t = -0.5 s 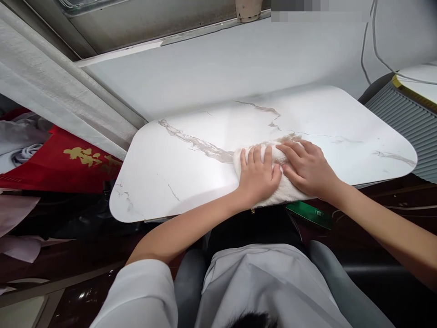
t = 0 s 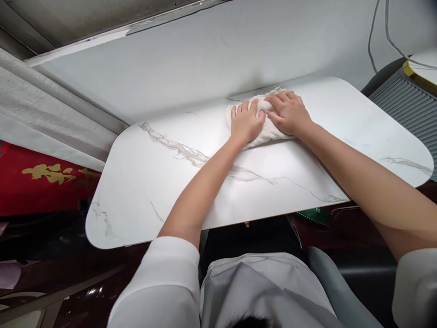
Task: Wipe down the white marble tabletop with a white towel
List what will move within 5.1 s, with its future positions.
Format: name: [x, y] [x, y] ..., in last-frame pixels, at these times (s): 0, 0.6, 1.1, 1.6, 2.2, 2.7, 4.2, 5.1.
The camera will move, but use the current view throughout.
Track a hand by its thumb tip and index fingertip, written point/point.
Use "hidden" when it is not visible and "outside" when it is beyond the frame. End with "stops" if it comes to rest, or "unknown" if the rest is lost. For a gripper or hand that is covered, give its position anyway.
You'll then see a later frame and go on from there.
white towel: [264, 120] [262, 105] [271, 117] [302, 177] [317, 154] [316, 109] [345, 118] [365, 184]
left hand: [260, 112]/[257, 101] [264, 86]/[259, 84] [265, 111]/[260, 99] [303, 168]/[293, 145] [317, 145]/[308, 127] [315, 98]/[310, 89] [343, 111]/[338, 98] [367, 181]/[358, 154]
right hand: [267, 111]/[264, 102] [266, 90]/[264, 86] [273, 109]/[268, 99] [312, 170]/[303, 150] [322, 145]/[314, 127] [320, 99]/[312, 89] [353, 113]/[347, 98] [375, 184]/[373, 151]

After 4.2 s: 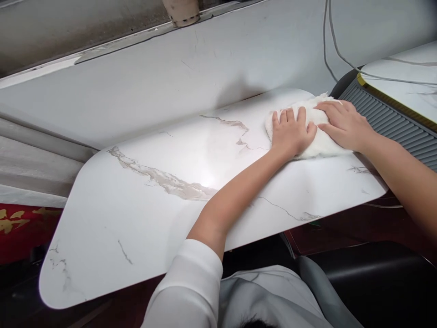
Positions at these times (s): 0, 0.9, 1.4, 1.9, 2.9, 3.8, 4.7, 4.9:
white towel: [313, 129] [335, 198] [298, 162] [264, 117] [261, 129] [254, 195] [212, 127] [212, 126]
left hand: [309, 123]/[304, 111] [336, 196]/[325, 167] [296, 156]/[288, 137] [265, 107]/[262, 99] [256, 124]/[251, 112] [249, 188]/[243, 166] [205, 117]/[208, 110] [204, 116]/[208, 109]
right hand: [318, 125]/[312, 110] [343, 198]/[337, 166] [299, 155]/[295, 137] [267, 109]/[263, 102] [263, 122]/[260, 111] [256, 184]/[253, 163] [210, 112]/[215, 109] [208, 111]/[213, 107]

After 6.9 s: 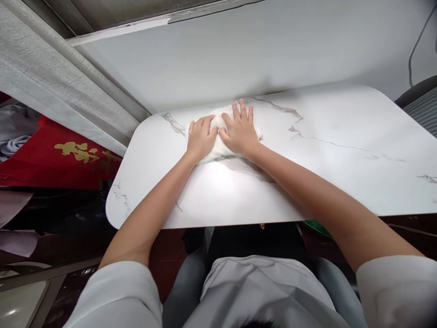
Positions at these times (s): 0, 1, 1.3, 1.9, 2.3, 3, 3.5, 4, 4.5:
white towel: [218, 137] [218, 118] [221, 125] [218, 192] [203, 204] [175, 142] [172, 126] [170, 123] [156, 154]
left hand: [214, 129]/[218, 118] [211, 108]/[214, 100] [214, 119]/[215, 109] [212, 183]/[216, 165] [195, 194]/[199, 174] [168, 134]/[173, 126] [166, 115]/[167, 108] [165, 112]/[166, 105] [149, 145]/[153, 133]
right hand: [220, 126]/[224, 119] [220, 105]/[220, 102] [224, 118]/[222, 111] [221, 186]/[222, 168] [201, 194]/[200, 173] [169, 126]/[179, 128] [165, 109]/[176, 110] [164, 107]/[176, 107] [155, 146]/[161, 133]

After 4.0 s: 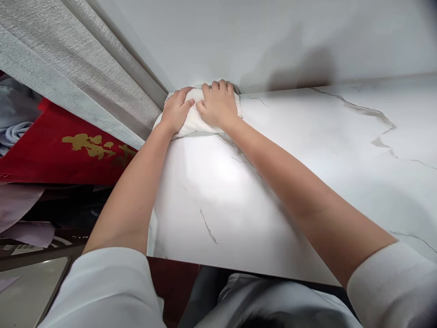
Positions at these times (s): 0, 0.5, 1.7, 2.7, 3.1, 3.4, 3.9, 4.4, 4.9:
white towel: [196, 114] [180, 154] [173, 145] [189, 127] [195, 182] [218, 228] [230, 208] [236, 123] [239, 108]
left hand: [192, 99]/[193, 90] [174, 142]/[178, 127] [165, 138]/[172, 125] [182, 120]/[187, 107] [188, 170]/[192, 151] [207, 216]/[209, 188] [224, 195]/[225, 171] [231, 113]/[235, 101] [234, 94]/[238, 85]
right hand: [193, 93]/[205, 93] [181, 145]/[188, 128] [173, 139]/[172, 126] [193, 121]/[191, 110] [203, 174]/[197, 154] [224, 227]/[216, 194] [233, 200]/[230, 170] [241, 109]/[238, 103] [244, 90]/[243, 88]

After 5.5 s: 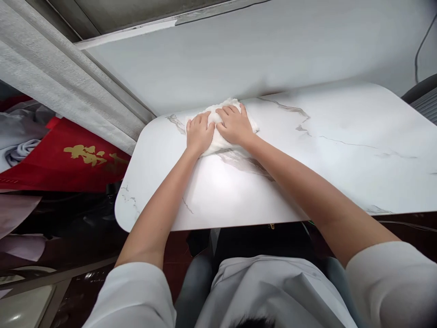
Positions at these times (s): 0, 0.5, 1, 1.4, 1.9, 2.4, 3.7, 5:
white towel: [218, 130] [245, 182] [265, 182] [257, 123] [255, 110] [266, 122] [303, 129] [313, 135]
left hand: [211, 123]/[213, 112] [238, 171]/[236, 154] [258, 171]/[256, 152] [252, 116]/[254, 106] [251, 100]/[253, 93] [259, 116]/[259, 106] [299, 121]/[297, 109] [309, 127]/[307, 113]
right hand: [220, 121]/[216, 113] [247, 173]/[242, 153] [265, 172]/[259, 153] [258, 110]/[255, 107] [267, 87]/[261, 102] [267, 114]/[262, 106] [307, 118]/[300, 109] [319, 127]/[311, 114]

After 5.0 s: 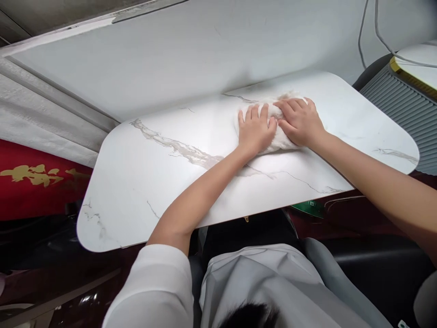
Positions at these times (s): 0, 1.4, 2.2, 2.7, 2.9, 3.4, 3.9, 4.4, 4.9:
white towel: [276, 127] [317, 101] [319, 83] [331, 93] [347, 107] [359, 155] [318, 157] [279, 101] [275, 92]
left hand: [270, 119]/[268, 106] [311, 92]/[308, 82] [315, 72]/[312, 62] [326, 84]/[323, 73] [343, 99]/[339, 86] [359, 146]/[357, 127] [317, 151]/[313, 133] [275, 91]/[275, 83] [273, 82]/[273, 72]
right hand: [278, 118]/[272, 106] [319, 88]/[313, 81] [321, 70]/[313, 64] [335, 79]/[327, 73] [353, 94]/[343, 87] [367, 152]/[363, 129] [321, 154]/[319, 132] [283, 93]/[282, 84] [277, 83]/[276, 74]

